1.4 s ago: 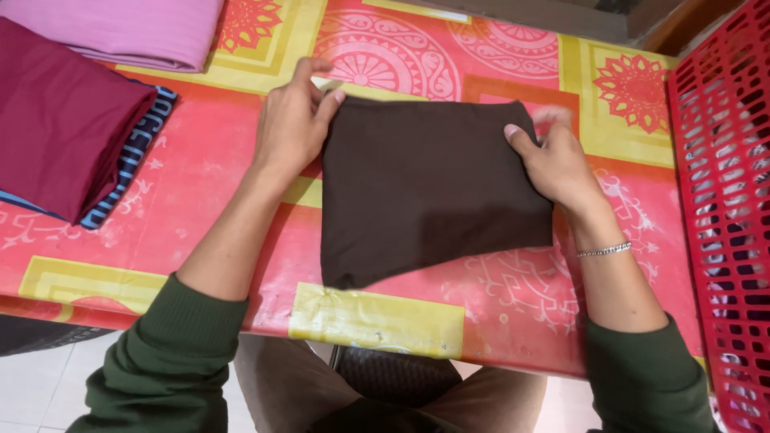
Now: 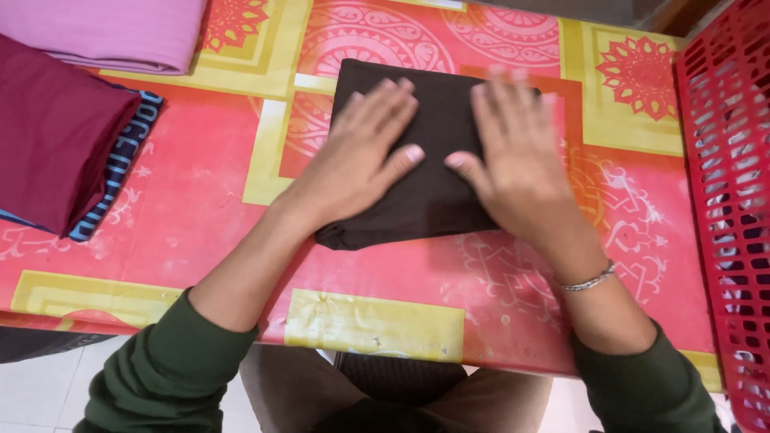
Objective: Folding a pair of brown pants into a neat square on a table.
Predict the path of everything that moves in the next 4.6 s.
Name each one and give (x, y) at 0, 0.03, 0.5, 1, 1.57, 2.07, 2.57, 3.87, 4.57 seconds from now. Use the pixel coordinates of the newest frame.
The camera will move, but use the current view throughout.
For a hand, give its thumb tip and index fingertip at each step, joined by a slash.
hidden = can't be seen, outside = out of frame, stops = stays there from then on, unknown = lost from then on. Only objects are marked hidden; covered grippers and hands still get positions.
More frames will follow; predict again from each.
folded brown pants: (433, 154) (439, 152) (439, 152) (433, 155) (410, 141) (479, 145) (387, 72) outside outside
left hand: (417, 150)/(409, 96) (425, 162)/(420, 107) (436, 214)/(439, 142) (359, 120)/(325, 127) (362, 104)/(373, 27) outside outside (58, 23)/outside (48, 64)/(65, 58)
right hand: (449, 158)/(477, 92) (437, 168)/(458, 100) (458, 185)/(489, 113) (515, 135)/(554, 110) (498, 135)/(541, 100) (437, 148)/(407, 122) (488, 121)/(484, 101) outside outside

